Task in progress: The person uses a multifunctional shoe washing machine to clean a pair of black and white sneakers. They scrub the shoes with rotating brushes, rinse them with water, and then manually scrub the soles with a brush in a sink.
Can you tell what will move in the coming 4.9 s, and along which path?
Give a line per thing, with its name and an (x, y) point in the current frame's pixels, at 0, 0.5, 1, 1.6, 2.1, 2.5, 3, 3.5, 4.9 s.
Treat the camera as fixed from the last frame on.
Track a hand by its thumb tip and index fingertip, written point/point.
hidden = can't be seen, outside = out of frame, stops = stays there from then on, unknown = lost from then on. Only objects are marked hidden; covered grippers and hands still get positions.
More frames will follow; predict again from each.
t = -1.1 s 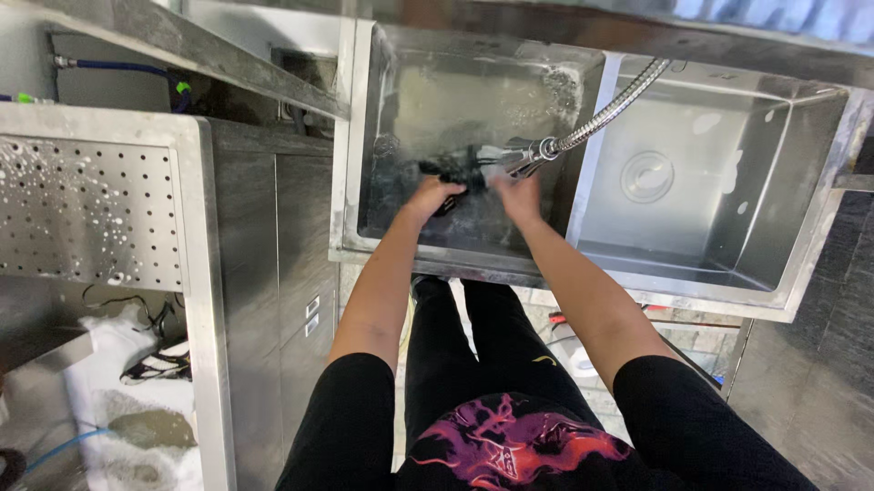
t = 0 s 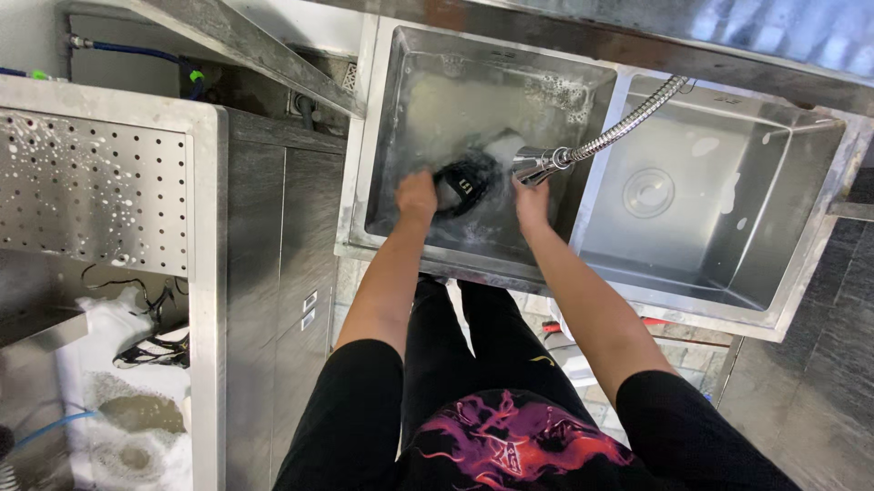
black and white sneaker: (474, 176) (487, 159) (478, 167) (467, 169) (471, 171) (461, 157) (457, 135) (456, 95) (661, 174)
left hand: (428, 179)/(428, 177) (461, 190)/(456, 174) (467, 139)/(461, 146) (463, 140)/(470, 148) (478, 151)/(476, 162) (473, 145)/(475, 154) (467, 163)/(428, 139) (456, 144)/(412, 90) (657, 217)/(636, 165)
right hand: (508, 161)/(520, 145) (479, 176)/(501, 170) (492, 175)/(489, 167) (464, 150)/(470, 136) (452, 124)/(442, 126) (455, 179)/(455, 171) (511, 220)/(511, 207) (515, 229)/(519, 211) (668, 251)/(667, 242)

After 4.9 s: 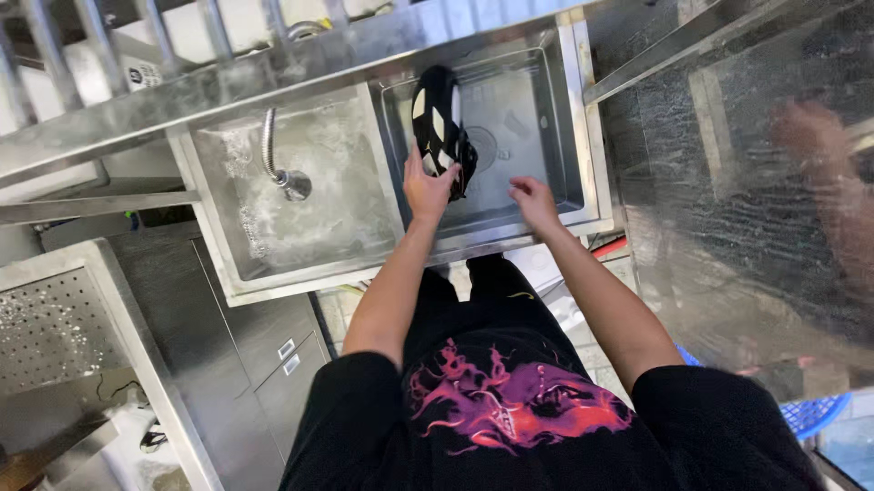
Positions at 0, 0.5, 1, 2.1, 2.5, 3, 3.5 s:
black and white sneaker: (440, 130) (462, 168) (461, 165) (456, 157) (466, 168) (487, 172) (485, 170)
left hand: (459, 163)/(415, 132) (449, 144)/(460, 160) (431, 136)/(463, 137) (425, 135)/(418, 128) (438, 145)/(415, 147) (452, 146)/(442, 146) (454, 151)/(451, 135)
right hand: (505, 184)/(507, 175) (473, 175)/(471, 168) (433, 162)/(433, 152) (449, 194)/(470, 185) (487, 203)/(506, 186) (477, 145)/(490, 148) (488, 145)/(496, 153)

